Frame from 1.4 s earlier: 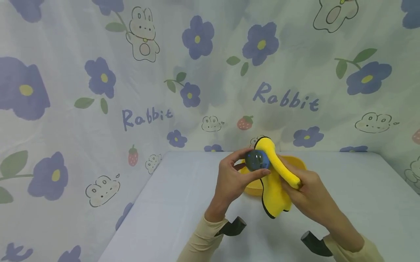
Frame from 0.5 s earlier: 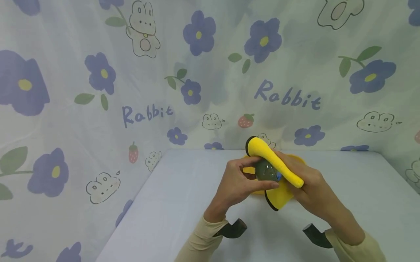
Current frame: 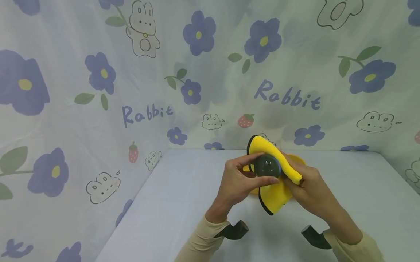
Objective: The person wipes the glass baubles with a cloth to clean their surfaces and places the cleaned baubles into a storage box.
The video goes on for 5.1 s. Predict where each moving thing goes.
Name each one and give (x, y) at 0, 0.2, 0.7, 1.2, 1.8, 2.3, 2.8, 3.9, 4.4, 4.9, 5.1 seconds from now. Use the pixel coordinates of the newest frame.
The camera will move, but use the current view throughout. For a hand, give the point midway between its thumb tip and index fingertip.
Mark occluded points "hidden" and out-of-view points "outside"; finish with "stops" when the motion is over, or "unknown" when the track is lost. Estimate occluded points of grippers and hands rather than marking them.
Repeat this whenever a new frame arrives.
blue glass bauble: (267, 167) (266, 165) (261, 160) (262, 163) (267, 171) (270, 167) (264, 159) (258, 163) (259, 171) (263, 172) (263, 170)
yellow cloth with black trim: (277, 180) (277, 182) (277, 180) (280, 173) (279, 169) (282, 173) (275, 178) (276, 178) (273, 169) (276, 177) (274, 183)
left hand: (266, 169) (265, 165) (259, 157) (262, 162) (268, 171) (268, 169) (263, 159) (258, 164) (263, 174) stops
right hand: (273, 166) (273, 167) (273, 168) (275, 167) (273, 167) (274, 163) (271, 167) (273, 169) (267, 172) (269, 168) (269, 168)

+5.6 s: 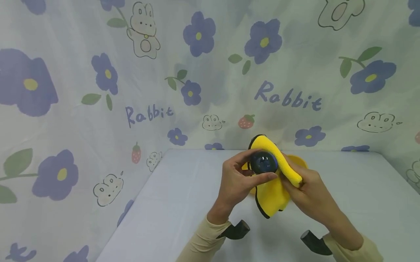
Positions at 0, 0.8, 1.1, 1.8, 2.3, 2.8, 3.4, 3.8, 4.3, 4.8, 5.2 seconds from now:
blue glass bauble: (264, 163) (264, 166) (265, 173) (269, 171) (265, 164) (263, 162) (262, 163) (266, 169) (271, 172) (267, 166) (263, 162)
yellow cloth with black trim: (274, 182) (282, 175) (279, 170) (282, 176) (278, 180) (278, 179) (281, 173) (281, 170) (282, 185) (277, 187) (275, 185)
left hand: (263, 162) (265, 166) (269, 174) (268, 173) (264, 164) (261, 160) (262, 161) (269, 170) (268, 173) (265, 166) (260, 160)

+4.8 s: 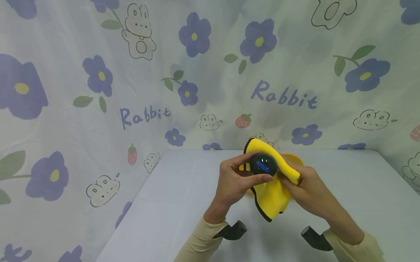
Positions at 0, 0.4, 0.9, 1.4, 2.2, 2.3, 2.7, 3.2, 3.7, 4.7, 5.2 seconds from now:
yellow cloth with black trim: (273, 186) (271, 183) (275, 183) (277, 174) (277, 183) (276, 185) (273, 185) (273, 185) (277, 183) (278, 180) (274, 187)

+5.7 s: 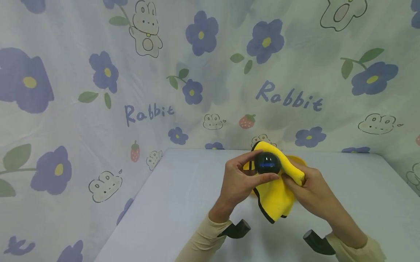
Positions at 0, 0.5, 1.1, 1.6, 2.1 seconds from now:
yellow cloth with black trim: (277, 186) (281, 184) (283, 178) (282, 176) (281, 185)

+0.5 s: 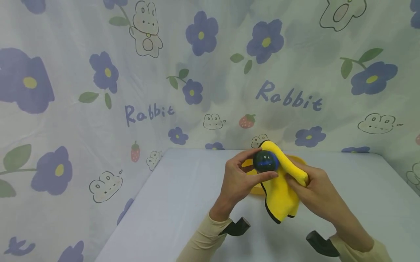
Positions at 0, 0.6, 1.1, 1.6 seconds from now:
left hand: (263, 162) (265, 166) (268, 170) (268, 171)

